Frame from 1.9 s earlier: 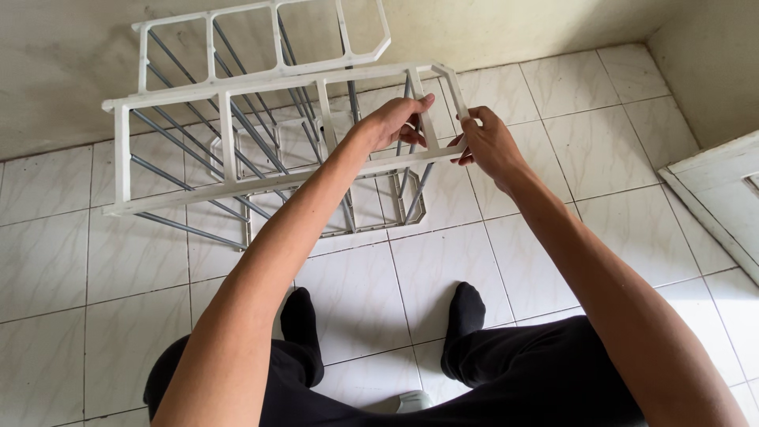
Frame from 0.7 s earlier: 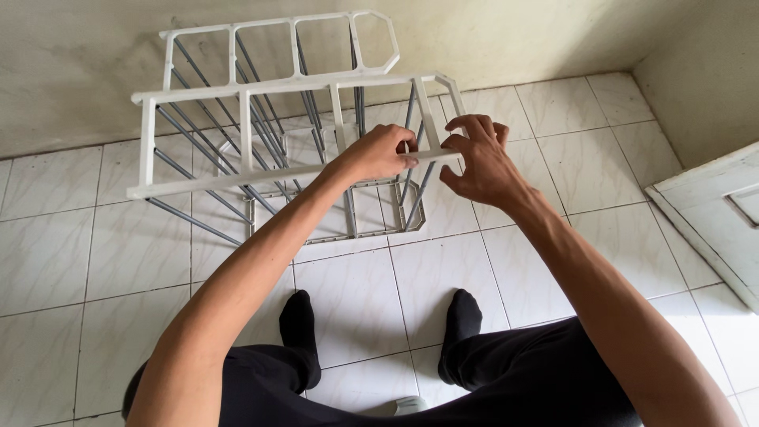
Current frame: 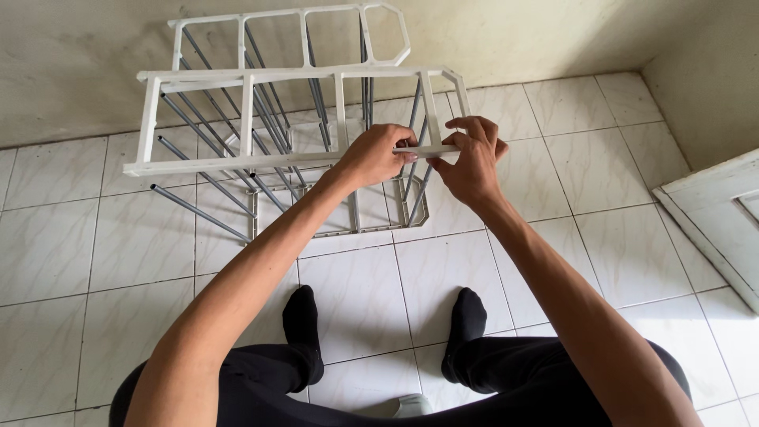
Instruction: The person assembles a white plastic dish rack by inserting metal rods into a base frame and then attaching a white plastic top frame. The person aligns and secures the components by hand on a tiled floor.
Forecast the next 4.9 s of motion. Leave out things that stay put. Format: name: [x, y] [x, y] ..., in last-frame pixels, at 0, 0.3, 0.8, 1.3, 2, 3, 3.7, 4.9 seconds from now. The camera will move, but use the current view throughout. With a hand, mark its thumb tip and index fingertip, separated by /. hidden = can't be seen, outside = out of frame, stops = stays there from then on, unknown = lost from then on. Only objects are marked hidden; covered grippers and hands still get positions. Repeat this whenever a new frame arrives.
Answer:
left hand: [415, 157]/[411, 152] [415, 157]/[413, 150] [402, 145]/[402, 134] [401, 138]/[397, 130] [410, 138]/[402, 131] [407, 142]/[403, 138] [408, 142]/[400, 135] [407, 153]/[390, 149]
right hand: [430, 165]/[442, 150] [432, 165]/[443, 150] [421, 146]/[431, 131] [419, 141]/[429, 121] [431, 139]/[430, 128] [428, 140]/[426, 134] [436, 123]/[419, 136] [437, 122]/[428, 134]

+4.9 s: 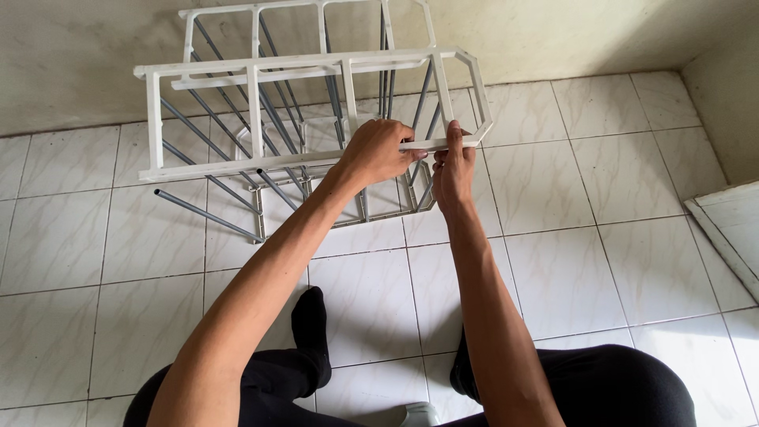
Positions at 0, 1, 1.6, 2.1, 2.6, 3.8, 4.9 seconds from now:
white plastic ladder-shaped top frame: [318, 111] [319, 125] [320, 130] [328, 141] [324, 148] stops
left hand: [424, 157]/[405, 152] [404, 127]/[405, 125] [354, 130]/[338, 81] [359, 140]/[346, 92] [396, 101]/[392, 95] [391, 98]/[390, 107] [389, 100]/[391, 104]
right hand: [458, 126]/[446, 137] [469, 140]/[498, 116] [488, 150]/[494, 107] [482, 133]/[499, 100] [459, 95]/[451, 110] [439, 96]/[439, 116] [439, 98]/[449, 106]

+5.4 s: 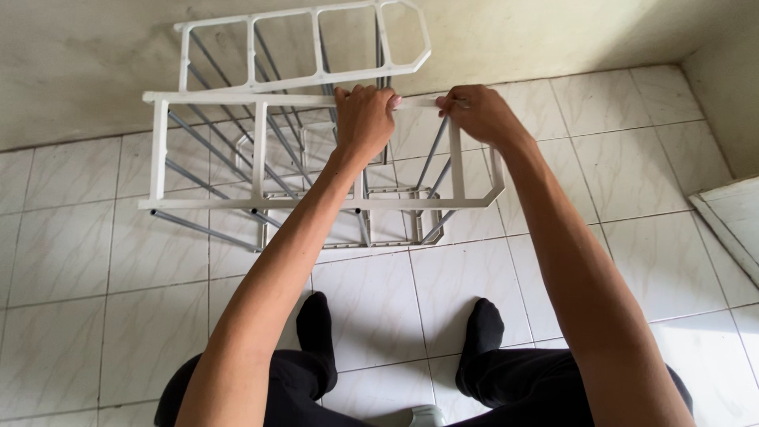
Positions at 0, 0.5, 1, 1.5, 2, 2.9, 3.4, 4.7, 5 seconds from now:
white plastic ladder-shaped top frame: [324, 153] [327, 150] [358, 149] [393, 156] [396, 162] [392, 161] [388, 159] [391, 163] [392, 165]
left hand: [394, 99]/[394, 105] [334, 102]/[340, 98] [357, 103]/[359, 101] [388, 108]/[389, 106] [386, 115]/[385, 109] [388, 112]/[386, 106] [386, 119]/[385, 107] [406, 116]/[408, 104] [406, 120]/[409, 106]
right hand: [438, 101]/[442, 113] [424, 116]/[425, 105] [448, 103]/[430, 97] [457, 123]/[455, 97] [417, 122]/[416, 107] [424, 125]/[423, 111] [421, 129]/[417, 109] [427, 128]/[425, 117] [425, 134]/[425, 116]

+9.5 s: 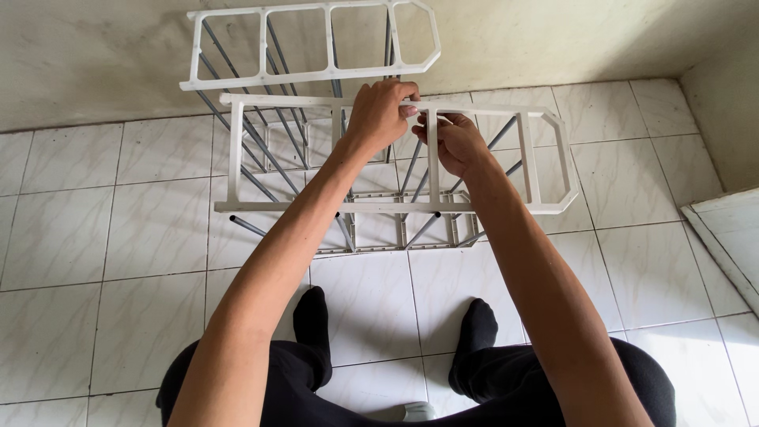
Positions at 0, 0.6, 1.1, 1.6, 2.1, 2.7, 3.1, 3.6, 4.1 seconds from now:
right hand: [431, 128]/[430, 115] [441, 120]/[428, 137] [427, 134]/[426, 140] stops

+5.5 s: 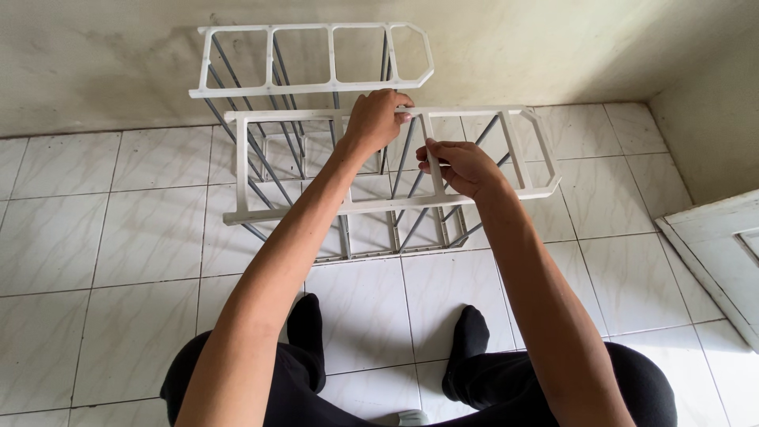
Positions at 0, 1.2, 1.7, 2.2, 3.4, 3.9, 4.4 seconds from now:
left hand: [410, 117]/[410, 109] [406, 116]/[409, 111] [405, 116]/[408, 110] [405, 116]/[407, 110] [402, 117]/[413, 93] [402, 124]/[407, 115] [408, 125]/[411, 118]
right hand: [433, 138]/[422, 152] [431, 137]/[419, 152] [429, 136]/[417, 153] [429, 136]/[417, 152] [425, 139]/[415, 158] [425, 139]/[420, 151] [448, 125]/[437, 110]

